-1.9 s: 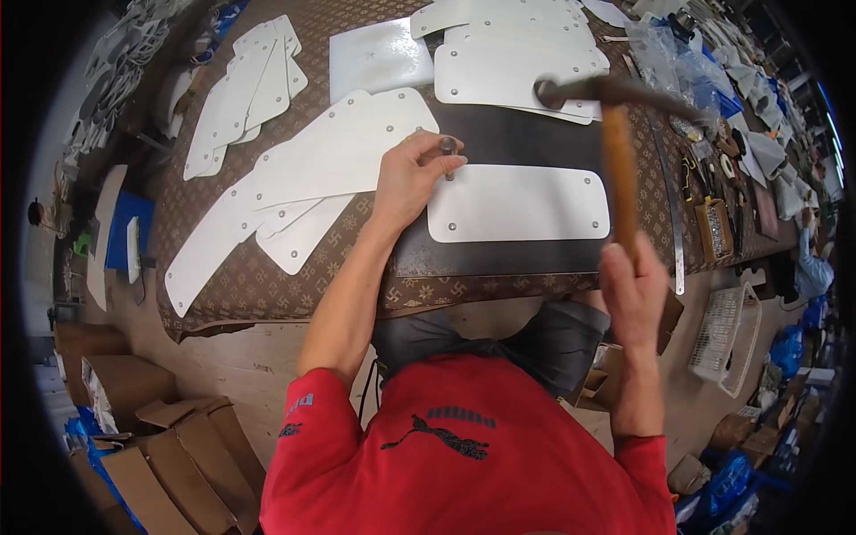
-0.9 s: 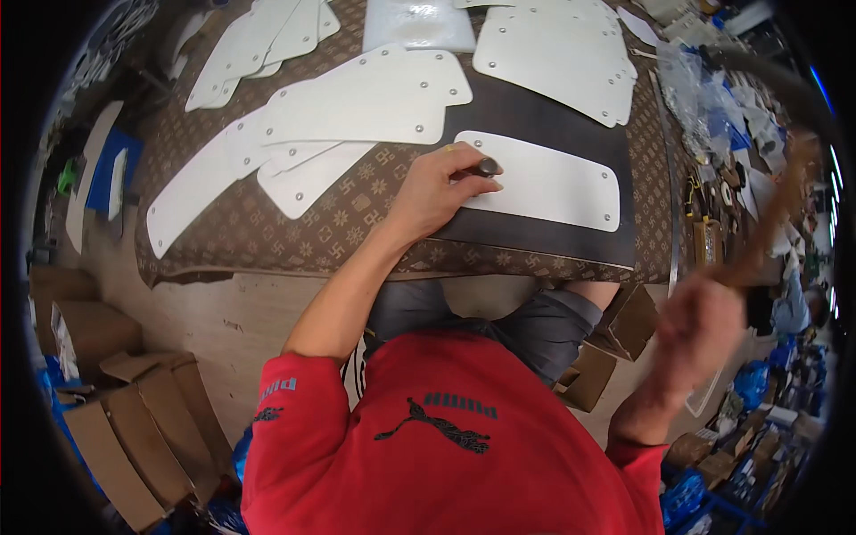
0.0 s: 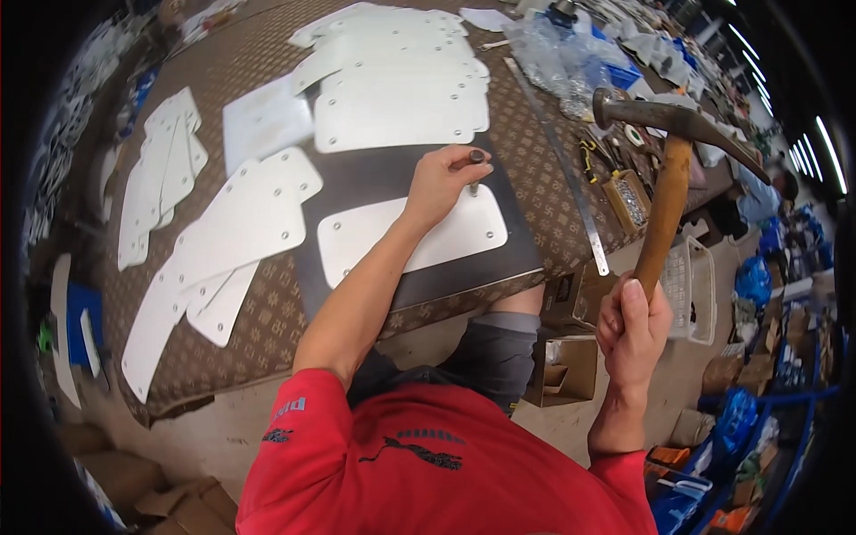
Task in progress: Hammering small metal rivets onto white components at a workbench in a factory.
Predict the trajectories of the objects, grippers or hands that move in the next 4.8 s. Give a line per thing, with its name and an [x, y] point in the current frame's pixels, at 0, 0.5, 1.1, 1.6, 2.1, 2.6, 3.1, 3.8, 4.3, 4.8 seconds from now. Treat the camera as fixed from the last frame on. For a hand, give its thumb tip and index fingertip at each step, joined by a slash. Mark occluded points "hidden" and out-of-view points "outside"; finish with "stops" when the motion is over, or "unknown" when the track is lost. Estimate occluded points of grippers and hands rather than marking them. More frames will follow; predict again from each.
wooden-handled hammer: [670, 187] [765, 211] [809, 239] [595, 243] [581, 175] [576, 172] [574, 170] [576, 175] [545, 223] [425, 180]
metal rivet punch: [476, 166] [485, 170] [505, 210] [515, 209] [376, 203] [343, 73] [217, 224] [381, 189] [332, 212] [343, 210]
white riveted panel: [412, 237] [412, 237] [412, 237] [412, 237] [418, 233] [399, 102] [393, 113] stops
white riveted panel: [241, 234] [241, 234] [241, 234] [241, 234] [241, 234] [241, 234] [241, 238] [409, 254] stops
left hand: [488, 172]/[486, 165] [490, 182]/[491, 173] [510, 220]/[512, 213] [517, 223]/[513, 216] [396, 233]/[378, 200] [347, 92]/[342, 62] [227, 241]/[214, 216] [394, 199]/[383, 199] [344, 219]/[341, 208] [350, 225]/[349, 217]
right hand: [634, 276]/[619, 293] [665, 236]/[641, 264] [760, 284]/[727, 294] [597, 305]/[599, 329] [566, 214]/[563, 236] [562, 208]/[556, 225] [560, 203]/[558, 222] [566, 212]/[563, 234] [529, 271]/[528, 287] [463, 261]/[482, 254]

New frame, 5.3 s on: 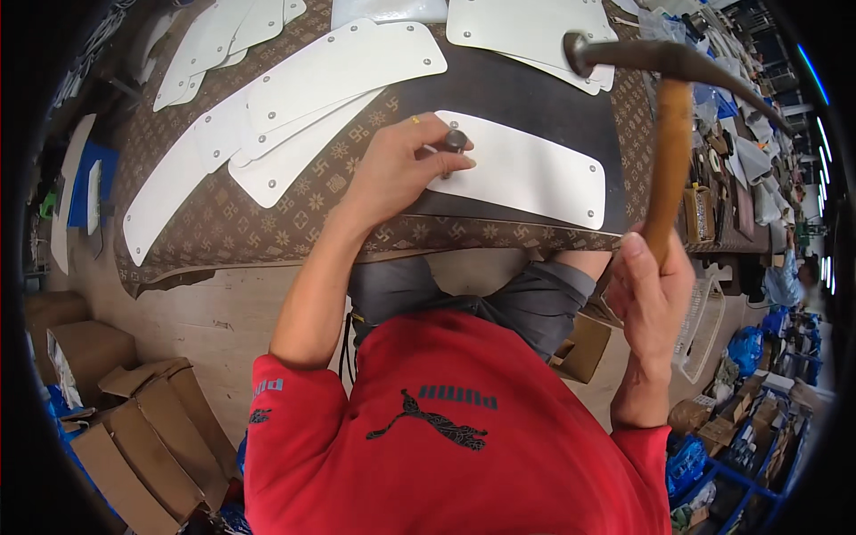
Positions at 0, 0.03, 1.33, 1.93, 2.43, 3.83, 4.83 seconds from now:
wooden-handled hammer: [671, 147] [687, 146] hidden [746, 252] [684, 248] [663, 183] [676, 195]
metal rivet punch: [455, 143] [451, 148] [609, 155] [611, 191] [606, 203] hidden [422, 38]
white riveted panel: [516, 169] [516, 169] [516, 169] [516, 169] [516, 169] [525, 40] [524, 20]
left hand: [469, 158]/[467, 146] [466, 160]/[463, 148] [613, 170]/[610, 159] [614, 202]/[616, 195] [601, 215]/[608, 208] [523, 73]/[540, 42] [437, 52]/[426, 24]
right hand: [633, 229]/[629, 241] [651, 231]/[645, 244] [810, 335]/[796, 325] [701, 294]/[693, 305] [674, 327]/[670, 332] [633, 195]/[629, 206] [643, 197]/[637, 203]

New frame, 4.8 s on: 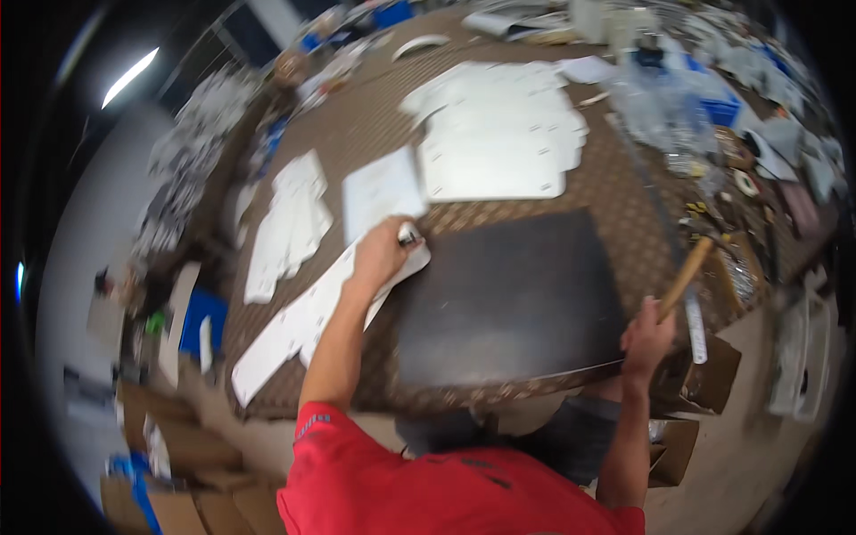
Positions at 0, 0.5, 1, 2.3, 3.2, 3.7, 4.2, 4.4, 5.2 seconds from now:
wooden-handled hammer: [687, 272] [679, 268] [674, 269] [472, 301] [515, 344] [727, 301] [764, 317] [780, 325] hidden
metal rivet punch: [407, 238] [325, 281] [446, 275] [447, 288] [463, 335] [559, 231] [568, 238] [575, 241] [594, 284]
white riveted panel: [385, 267] [363, 284] [505, 307] [519, 306] stops
left hand: [421, 246]/[407, 223] [340, 288]/[324, 271] [453, 277]/[444, 274] [451, 301]/[451, 289] [460, 342]/[464, 329] [563, 243]/[563, 231] [573, 247]/[574, 239] [580, 251]/[580, 242] [596, 294]/[601, 285]
right hand: [650, 297]/[646, 305] [649, 294]/[648, 306] [641, 294]/[640, 306] [501, 350]/[512, 361] [531, 398]/[542, 405] [678, 385]/[667, 401] unknown

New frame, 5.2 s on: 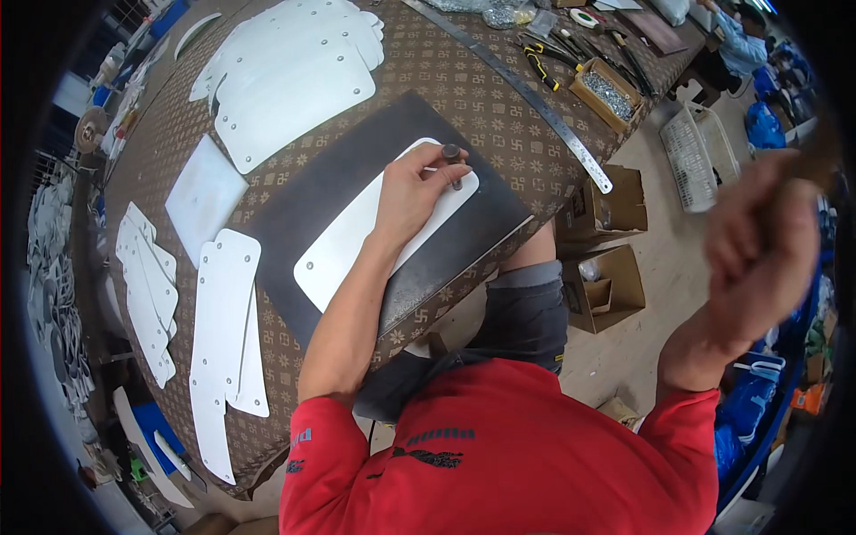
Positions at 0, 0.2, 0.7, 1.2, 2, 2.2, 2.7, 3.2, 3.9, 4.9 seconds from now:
wooden-handled hammer: [819, 150] [710, 168] [577, 198] [479, 112] [490, 83] [497, 89] [499, 93] [522, 103] [528, 97] [517, 145]
metal rivet punch: [452, 160] [457, 159] [372, 167] [287, 255] hidden hidden hidden [176, 322] [177, 336] [201, 328]
white riveted panel: [383, 225] [383, 225] [380, 221] [340, 222] [303, 128] [295, 106] stops
left hand: [459, 169]/[460, 158] [463, 174]/[462, 163] [388, 174]/[387, 172] [296, 260]/[281, 231] [207, 208]/[210, 179] [196, 263]/[191, 237] [204, 320]/[189, 307] [193, 329]/[178, 323] [189, 329]/[179, 338] [205, 325]/[201, 327]
right hand: [793, 190]/[749, 190] [740, 260]/[717, 242] [559, 244]/[564, 249] [487, 148]/[494, 157] [487, 134]/[495, 144] [494, 134]/[502, 146] [496, 137]/[506, 147] [505, 140]/[512, 152] [523, 130]/[528, 145] [575, 324]/[576, 319]

